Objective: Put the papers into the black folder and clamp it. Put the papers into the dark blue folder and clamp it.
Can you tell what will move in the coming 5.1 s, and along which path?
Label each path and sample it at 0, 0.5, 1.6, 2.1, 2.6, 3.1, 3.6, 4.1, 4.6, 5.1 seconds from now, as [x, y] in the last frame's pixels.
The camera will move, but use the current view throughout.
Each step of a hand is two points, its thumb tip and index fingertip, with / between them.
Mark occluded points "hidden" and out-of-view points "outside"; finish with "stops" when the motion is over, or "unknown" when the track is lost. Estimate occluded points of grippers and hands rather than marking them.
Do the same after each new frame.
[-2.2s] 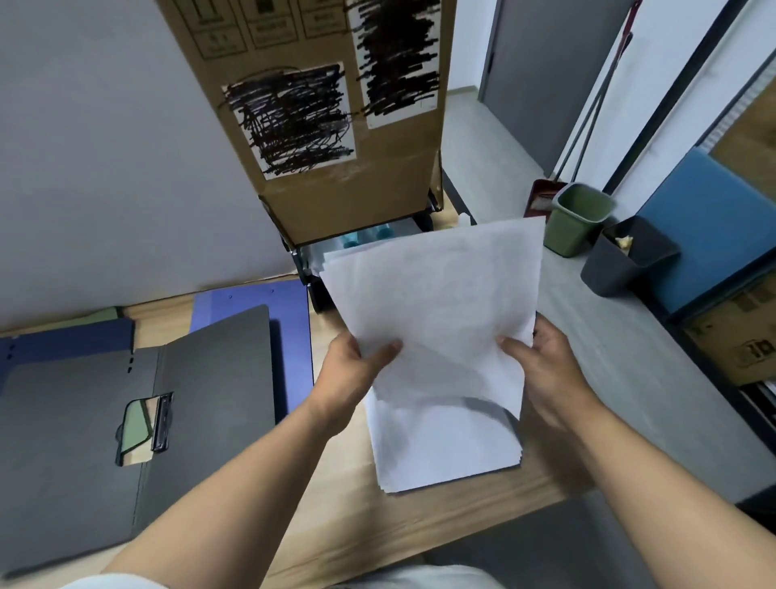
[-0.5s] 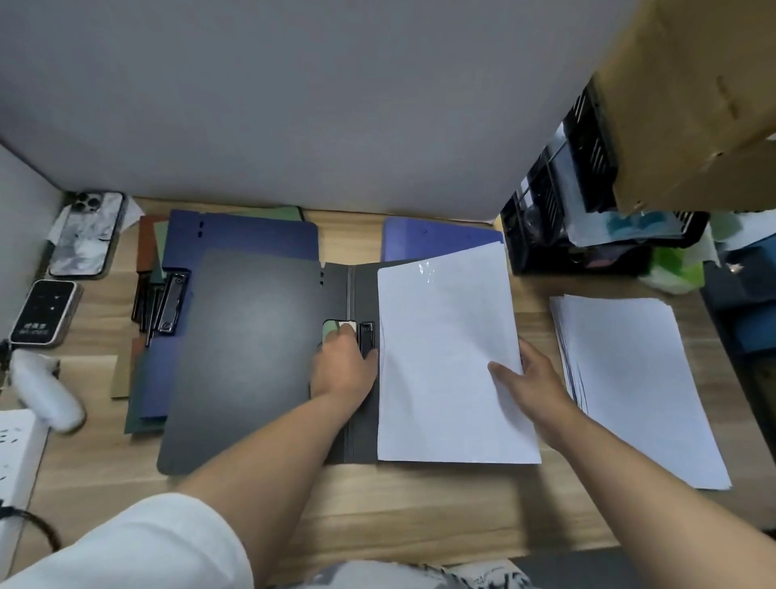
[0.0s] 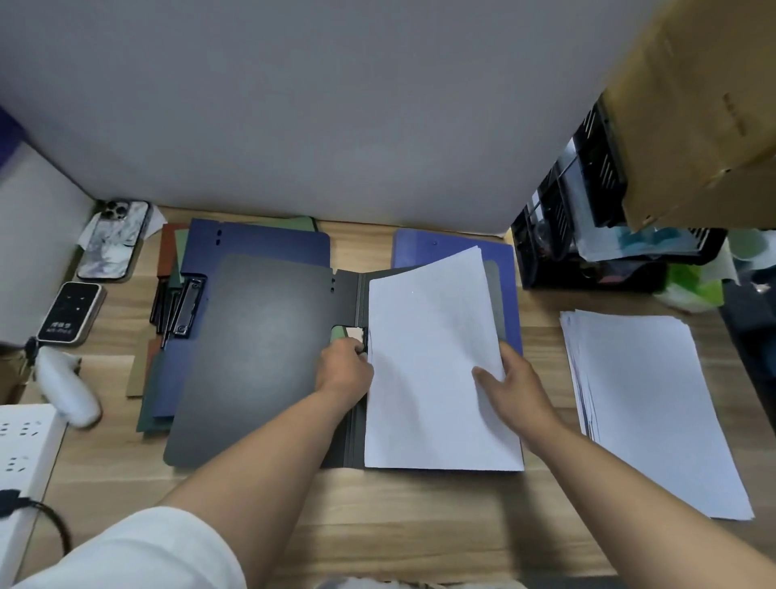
black folder: [309, 362] [309, 362] [409, 321] [458, 332] [509, 321] stops
dark blue folder: [255, 243] [255, 243] [255, 243] [255, 243] [262, 320] [301, 314] [381, 324] [371, 346] [344, 355] [320, 357]
bunch of blank white papers: [436, 364] [430, 366] [453, 269] [405, 317] [406, 310] [406, 310] [406, 310] hidden hidden hidden
left hand: [354, 358]/[361, 368] [372, 354]/[359, 351] [401, 312]/[413, 308] [408, 380]/[396, 361] [227, 379]/[206, 343] [230, 371]/[216, 362] [401, 334]/[394, 311] [233, 343]/[247, 355] [371, 362]/[371, 330] [612, 450]/[603, 420]
right hand: [478, 369]/[474, 344] [465, 366]/[477, 344] [428, 321]/[439, 311] [516, 372]/[529, 346] [368, 381]/[363, 370] [326, 351]/[317, 339] [359, 405]/[380, 334] [492, 380]/[488, 368] [500, 408]/[532, 376] [721, 431]/[718, 422]

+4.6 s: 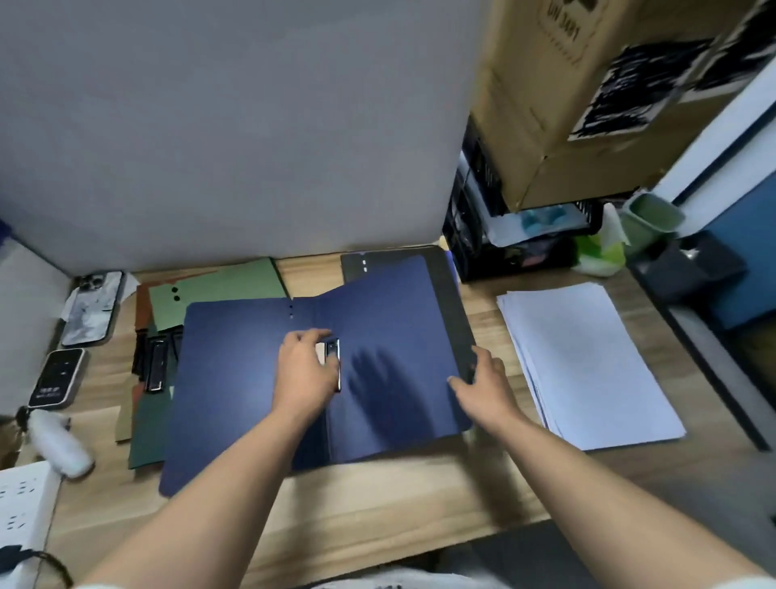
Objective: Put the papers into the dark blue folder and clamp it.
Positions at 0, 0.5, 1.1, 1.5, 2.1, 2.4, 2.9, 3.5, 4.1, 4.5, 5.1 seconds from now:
dark blue folder: [318, 370] [302, 376] [302, 376] [302, 376] [302, 376] [302, 376] [302, 376] [302, 376] [302, 376] [302, 376] [311, 351]
bunch of blank white papers: [586, 362] [586, 362] [622, 367] [630, 316] [621, 317] [524, 338] [408, 348] [397, 350] [387, 354] [393, 353] [375, 330]
left hand: [330, 358]/[328, 333] [554, 398]/[546, 377] [551, 404]/[549, 362] [616, 329]/[580, 310] [581, 320]/[582, 314] [483, 333]/[485, 331] [340, 372]/[326, 369] [315, 367]/[320, 377] [330, 364]/[328, 372] [306, 383]/[311, 370] [214, 336]/[228, 370]
right hand: [451, 379]/[476, 350] [640, 363]/[640, 359] [681, 372]/[670, 364] [696, 339]/[687, 325] [679, 329]/[671, 312] [579, 330]/[577, 302] [445, 336]/[435, 313] [430, 341]/[422, 320] [417, 339]/[418, 321] [439, 346]/[457, 325] [405, 307]/[408, 319]

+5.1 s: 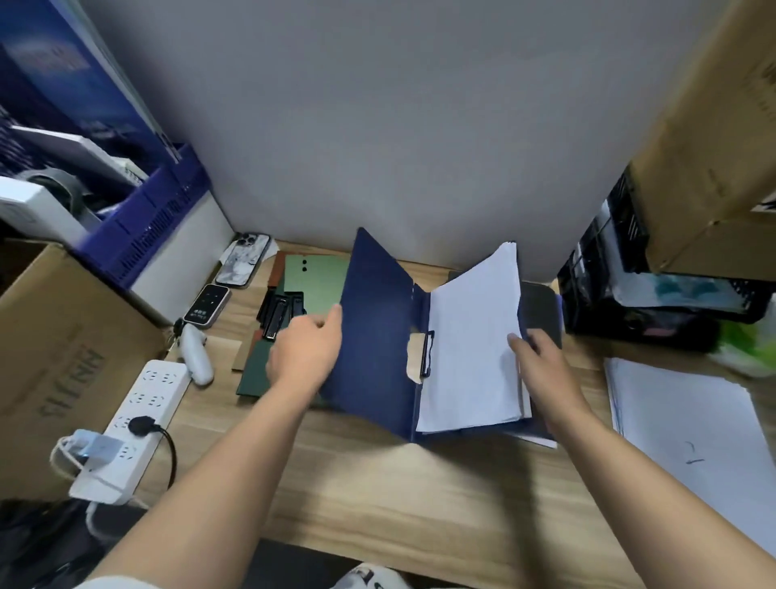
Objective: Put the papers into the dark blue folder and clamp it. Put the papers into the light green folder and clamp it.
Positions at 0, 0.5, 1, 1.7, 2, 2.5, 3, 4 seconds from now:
dark blue folder: [406, 346] [488, 351] [507, 356] [522, 346] stops
light green folder: [315, 285] [315, 285] [315, 285] [348, 336] [396, 321] [437, 336] [408, 345] [379, 355]
bunch of blank white papers: [473, 346] [439, 337] [466, 332] [456, 319] [456, 319] [456, 319] hidden hidden
left hand: [337, 306]/[336, 339] [428, 397]/[405, 387] [456, 406]/[451, 387] [308, 407]/[308, 362] [375, 342]/[364, 338] [458, 323]/[445, 311] [299, 329]/[308, 338] [652, 477]/[647, 444]
right hand: [509, 333]/[507, 347] [542, 392]/[543, 365] [563, 406]/[575, 399] [390, 360]/[392, 369] [415, 334]/[400, 318] [446, 345]/[444, 322] [516, 362]/[505, 352] outside/[766, 490]

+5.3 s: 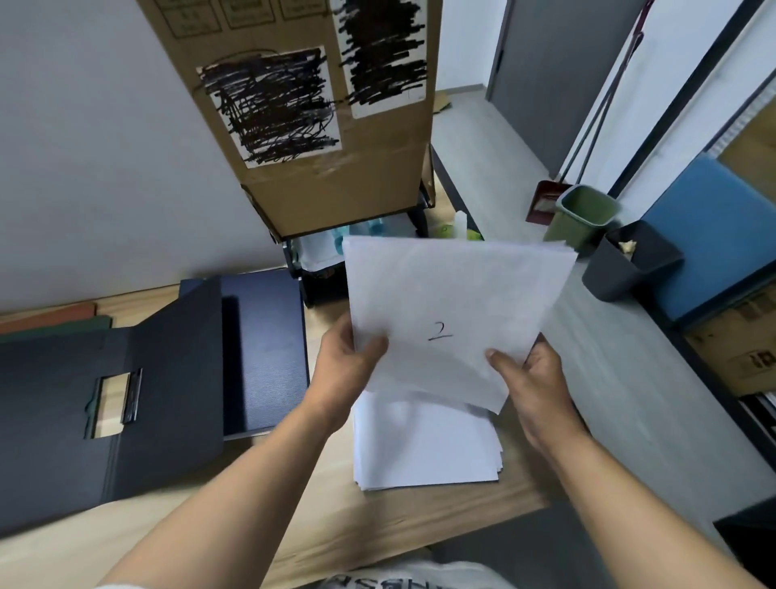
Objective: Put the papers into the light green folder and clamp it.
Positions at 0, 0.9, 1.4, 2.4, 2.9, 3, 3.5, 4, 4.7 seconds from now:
light green folder: [112, 410] [112, 410] [112, 410] [112, 410] [90, 403] [67, 391] [197, 358] [247, 355] [259, 342]
dark green folder: [61, 328] [61, 328] [61, 328] [61, 328] [61, 328] [61, 328] [61, 328] [61, 328] [82, 407]
bunch of white papers marked 2: [446, 325] [221, 382] [181, 372] [167, 378] [109, 375] [69, 375] [109, 365] [182, 350] [168, 346]
left hand: [380, 344]/[383, 315] [161, 391]/[160, 385] [133, 388]/[126, 394] [84, 396]/[89, 393] outside outside [109, 431]/[110, 422] [175, 420]/[188, 400] [27, 456]/[28, 434]
right hand: [489, 354]/[492, 331] [261, 373]/[246, 346] [211, 355]/[201, 333] [201, 355]/[220, 320] [145, 355]/[163, 347] [97, 352]/[123, 346] [210, 378]/[218, 353] [262, 399]/[294, 402] [125, 454]/[115, 443]

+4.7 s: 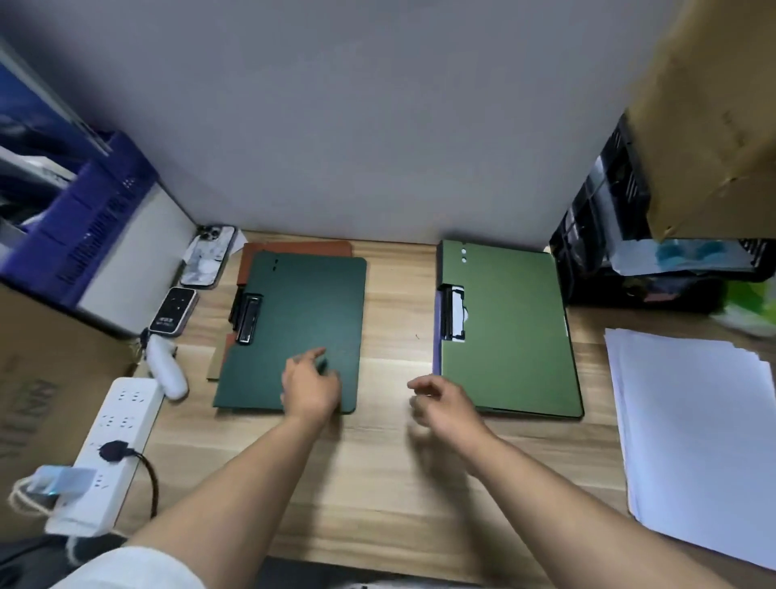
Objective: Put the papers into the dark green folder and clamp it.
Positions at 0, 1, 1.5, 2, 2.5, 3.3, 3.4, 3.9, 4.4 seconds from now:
dark green folder: [299, 330] [408, 333] [400, 346] [356, 362] stops
bunch of blank white papers: [697, 437] [697, 437] [697, 437] [697, 437] [697, 437] [742, 454] [755, 455] outside outside
left hand: [334, 375]/[325, 353] [404, 322]/[398, 305] [279, 333]/[291, 330] [482, 380]/[490, 357] [644, 467]/[639, 438] [640, 470]/[662, 425] [637, 470]/[653, 419] outside/[676, 376] outside
right hand: [416, 403]/[408, 389] [376, 357]/[391, 328] [512, 381]/[526, 354] [589, 423]/[602, 404] outside outside outside outside outside

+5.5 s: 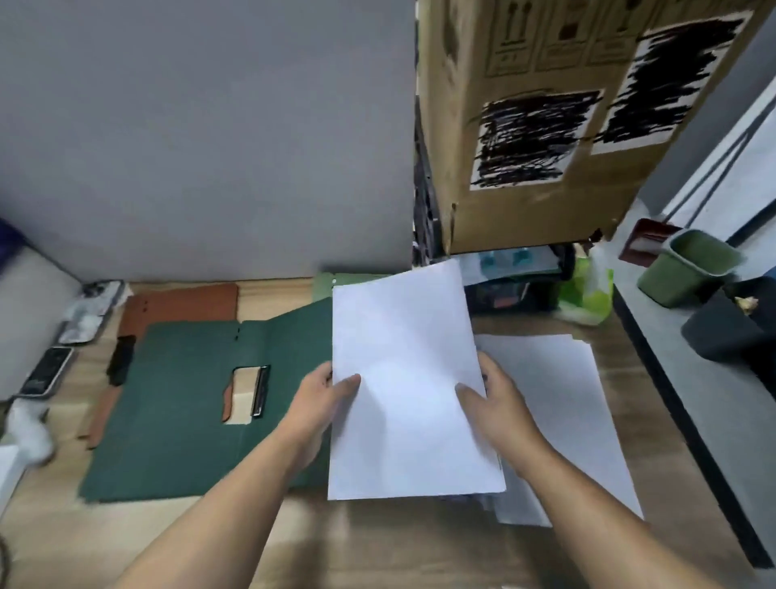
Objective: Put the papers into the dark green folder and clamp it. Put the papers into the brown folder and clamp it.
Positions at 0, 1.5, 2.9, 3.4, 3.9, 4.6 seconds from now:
dark green folder: [236, 401] [236, 401] [359, 351] [372, 344] stops
brown folder: [179, 306] [179, 306] [179, 306] [179, 306] [240, 366] [298, 365]
bunch of blank white papers: [410, 386] [285, 393] [309, 339] [321, 330] stops
left hand: [358, 376]/[361, 375] [232, 395]/[230, 392] [266, 421]/[279, 389] [146, 433]/[143, 397] [140, 415]/[146, 409] [161, 367]/[188, 352]
right hand: [458, 383]/[455, 354] [323, 389]/[343, 358] [389, 379]/[416, 368] [216, 404]/[220, 392] [189, 397]/[179, 385] [218, 388]/[232, 359]

